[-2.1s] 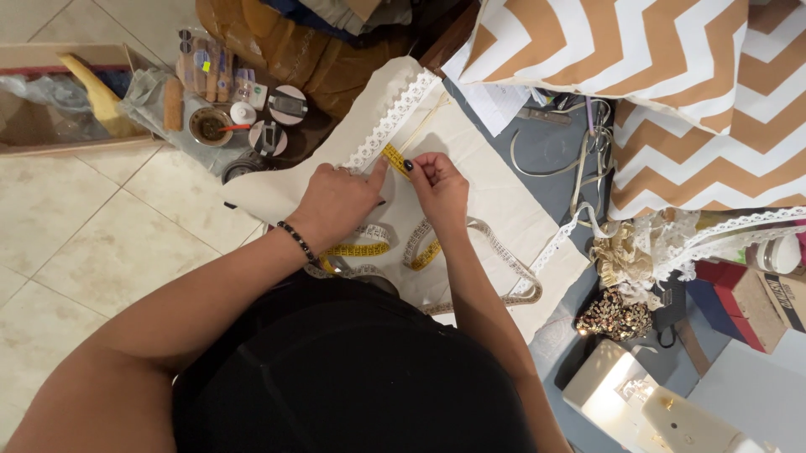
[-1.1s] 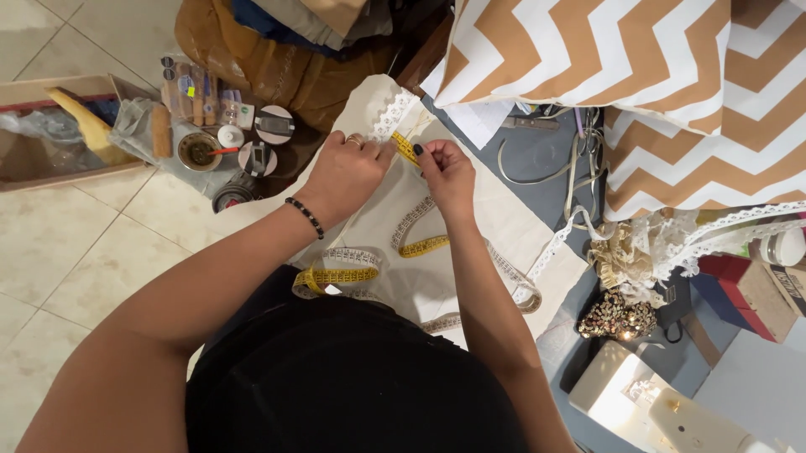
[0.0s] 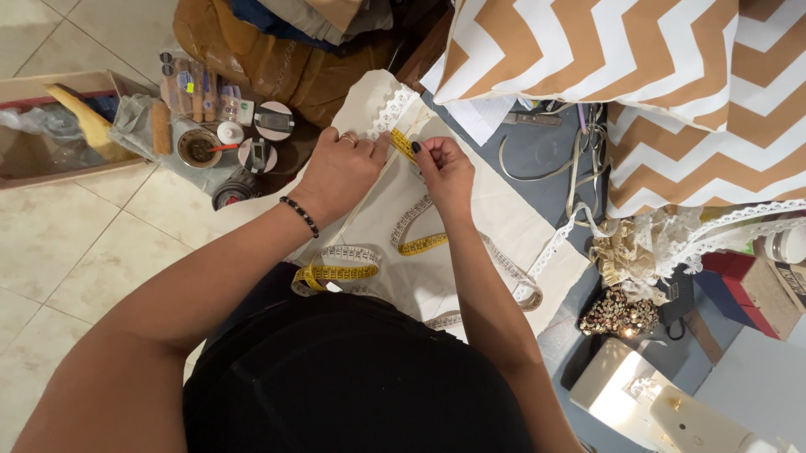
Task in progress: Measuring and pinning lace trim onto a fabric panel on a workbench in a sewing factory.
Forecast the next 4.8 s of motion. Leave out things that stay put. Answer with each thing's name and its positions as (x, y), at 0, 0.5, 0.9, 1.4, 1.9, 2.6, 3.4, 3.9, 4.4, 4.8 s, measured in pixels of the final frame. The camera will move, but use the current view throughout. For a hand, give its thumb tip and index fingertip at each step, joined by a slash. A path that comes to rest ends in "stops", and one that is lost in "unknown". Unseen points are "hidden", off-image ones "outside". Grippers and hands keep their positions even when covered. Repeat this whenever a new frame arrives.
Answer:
yellow and white measuring tape: (421, 243) (430, 227) (431, 224) (431, 221) (438, 249) (340, 268) stops
white lace trim strip: (383, 122) (395, 112) (355, 176) stops
left hand: (372, 152)/(382, 146) (383, 134)/(406, 126) (394, 130)/(399, 131) (394, 131)/(402, 129) (291, 191)/(293, 166) (298, 282)/(312, 265) (293, 284)/(314, 261) (286, 284)/(312, 262) (286, 284)/(310, 262) (295, 282)/(305, 254)
right hand: (418, 146)/(421, 151) (442, 124)/(443, 128) (437, 122)/(441, 125) (437, 119)/(439, 124) (485, 212)/(482, 208) (351, 262)/(352, 258) (335, 260)/(339, 258) stops

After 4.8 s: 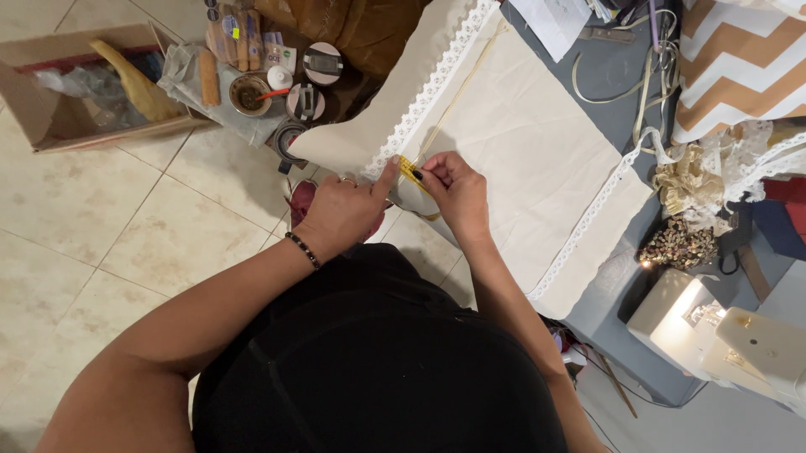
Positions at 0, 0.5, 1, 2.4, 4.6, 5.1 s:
yellow and white measuring tape: (418, 180) (428, 185) (427, 185) (429, 185) (504, 379) (334, 249)
left hand: (378, 197)/(393, 163) (380, 155)/(394, 141) (383, 150)/(392, 137) (382, 150)/(382, 123) unknown
right hand: (417, 174)/(425, 171) (429, 184)/(430, 167) (423, 185)/(424, 168) (425, 188)/(429, 171) (470, 334)/(470, 324) (709, 245)/(715, 232)

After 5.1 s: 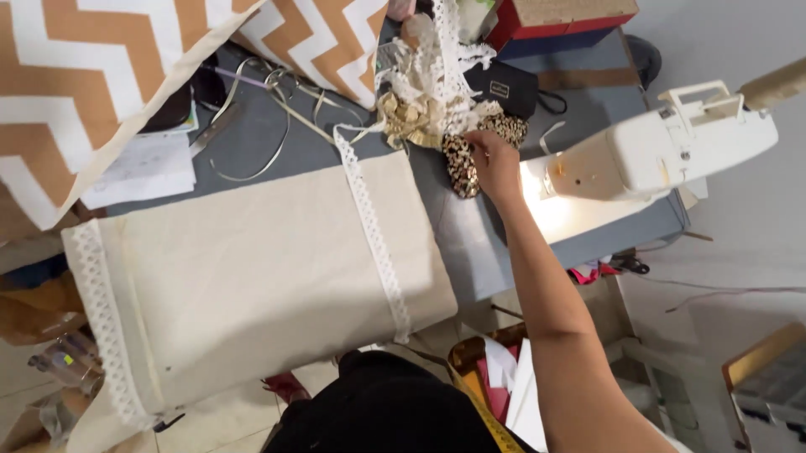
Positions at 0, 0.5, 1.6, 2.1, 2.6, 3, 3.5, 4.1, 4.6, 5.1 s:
cream fabric panel: (252, 283) (252, 283) (279, 264) (265, 268) (268, 273) (289, 271) (280, 273) stops
white lace trim strip: (106, 325) (106, 325) (106, 325) (106, 325) (94, 325) (111, 321) (95, 321) (90, 324) (83, 326) (96, 323)
small sewing pin: hidden hidden (219, 299) (98, 334) (76, 353) (86, 350) (87, 345) (103, 343) (89, 350) hidden
right hand: (474, 145)/(465, 133) (475, 160)/(472, 148) (223, 295)/(223, 292) (105, 331)/(110, 325) (84, 350)/(88, 347) (91, 346)/(96, 343) (93, 339)/(97, 337) (105, 340)/(109, 339) (95, 345)/(92, 343) (104, 334)/(105, 335)

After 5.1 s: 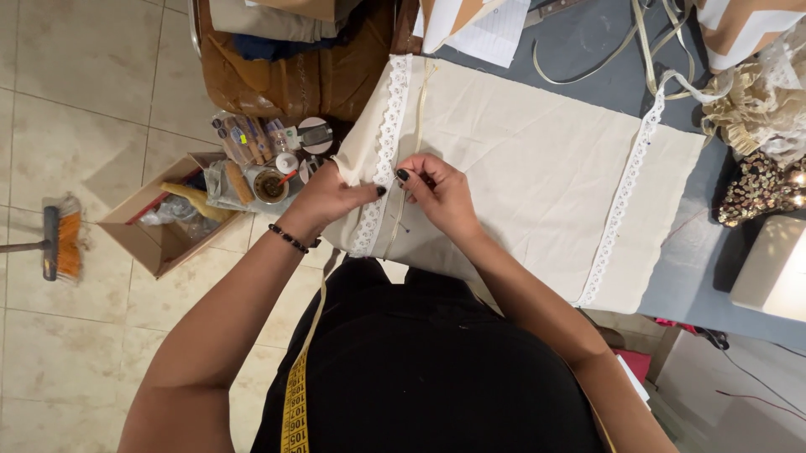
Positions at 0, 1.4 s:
left hand: (381, 194)/(377, 175) (334, 134)/(324, 116)
right hand: (400, 172)/(398, 173) (372, 205)/(381, 138)

